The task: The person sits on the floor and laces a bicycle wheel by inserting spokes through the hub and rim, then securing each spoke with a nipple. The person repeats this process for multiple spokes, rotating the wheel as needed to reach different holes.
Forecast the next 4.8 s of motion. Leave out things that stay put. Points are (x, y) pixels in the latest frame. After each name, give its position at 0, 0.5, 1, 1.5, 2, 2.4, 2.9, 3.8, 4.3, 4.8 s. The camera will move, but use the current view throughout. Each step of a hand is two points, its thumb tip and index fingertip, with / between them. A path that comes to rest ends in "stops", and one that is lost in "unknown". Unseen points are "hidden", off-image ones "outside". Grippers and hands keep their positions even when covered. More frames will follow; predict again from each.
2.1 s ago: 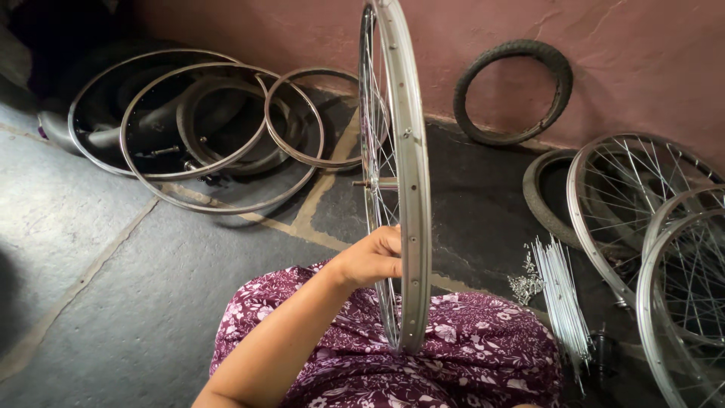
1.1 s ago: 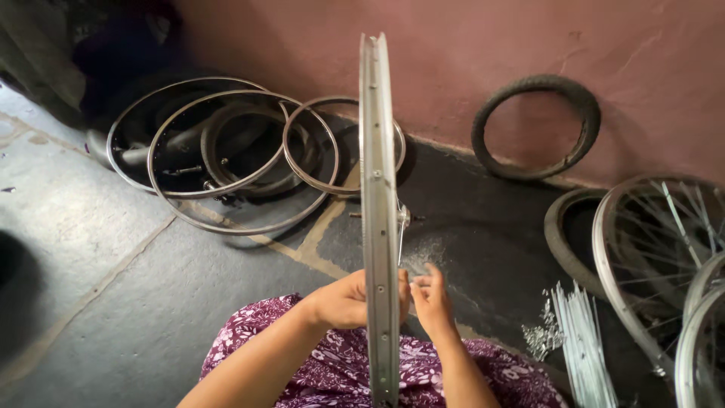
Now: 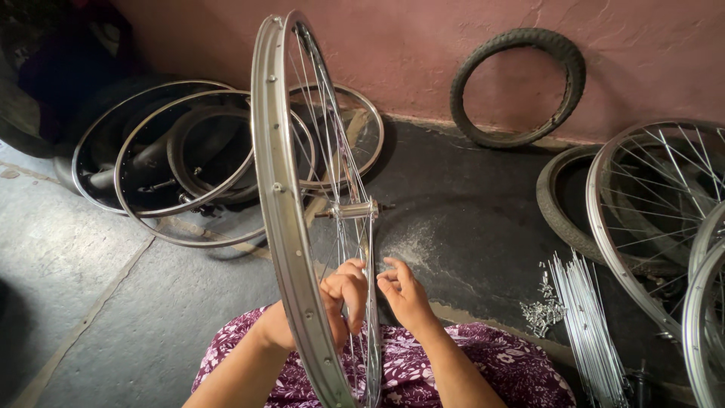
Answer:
partly laced silver bicycle wheel: (332, 210) (326, 205) (314, 196) (333, 195) (333, 194) (346, 199) (322, 186) (305, 184) stops
thin metal spoke: hidden hidden hidden hidden hidden (609, 309) (495, 205) (436, 215) (432, 221) (444, 227)
left hand: (337, 350)/(324, 347) (283, 334)/(280, 271) (272, 319)/(249, 249) (273, 336)/(252, 303) (257, 339)/(249, 282) (251, 331)/(246, 276) (221, 311)/(210, 252) (199, 311)/(183, 247) (205, 311)/(187, 248) (214, 306)/(197, 245)
right hand: (380, 280)/(386, 259) (361, 301)/(372, 260) (373, 304)/(369, 282) (541, 295)/(562, 283) (605, 345)/(615, 346) (597, 299)/(598, 284) (502, 228)/(498, 221) (493, 231)/(460, 230) (489, 229)/(458, 233) (500, 228)/(467, 237)

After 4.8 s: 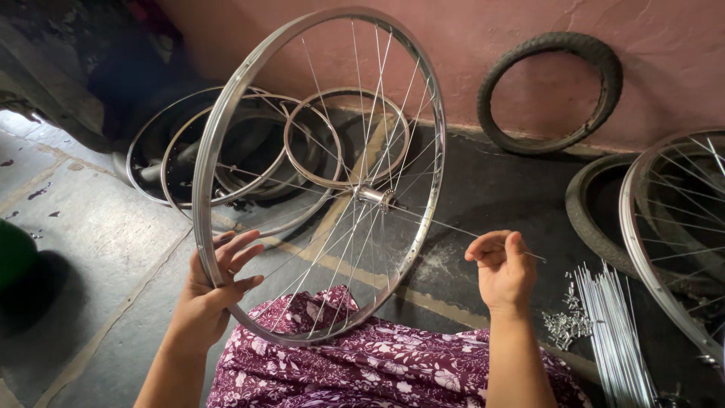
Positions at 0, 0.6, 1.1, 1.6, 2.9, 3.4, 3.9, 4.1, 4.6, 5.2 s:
partly laced silver bicycle wheel: (334, 184) (337, 186) (340, 185) (342, 185) (353, 204) (348, 207) (356, 207) (358, 209) (356, 207) (368, 197)
thin metal spoke: (467, 232) (479, 230) (482, 228) (484, 230) (405, 217) (347, 181) (334, 159) (341, 161) (367, 145) hidden
left hand: (239, 294)/(228, 235) (242, 297)/(230, 238) (244, 300)/(236, 240) (246, 300)/(237, 242) (323, 197)/(331, 191) (274, 171)/(273, 172) (299, 111)/(287, 109) (361, 105)/(309, 103) (358, 94)/(368, 78) (226, 229)/(281, 227)
right hand: (525, 236)/(490, 243) (542, 233)/(508, 241) (550, 232)/(514, 241) (544, 231)/(512, 239) (424, 230)/(423, 222) (421, 235)/(432, 218) (422, 235)/(421, 228) stops

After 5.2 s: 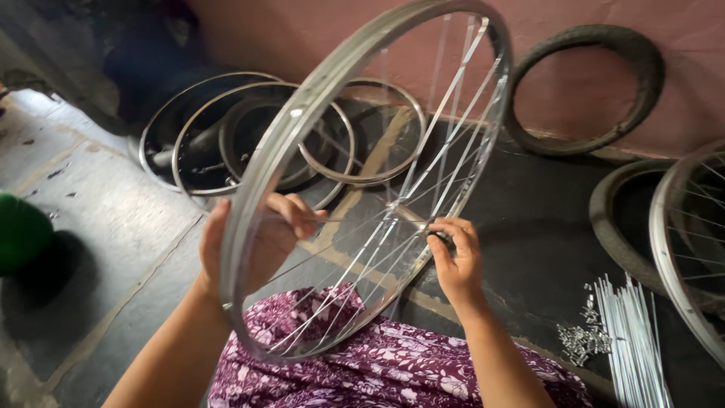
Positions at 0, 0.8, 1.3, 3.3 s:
partly laced silver bicycle wheel: (379, 195) (396, 184) (395, 182) (376, 189)
left hand: (230, 224)/(287, 224) (271, 283)/(300, 238) (274, 285)/(299, 237) (288, 302)/(306, 271)
right hand: (430, 237)/(430, 227) (415, 248)/(415, 217) (416, 248)/(417, 216) outside

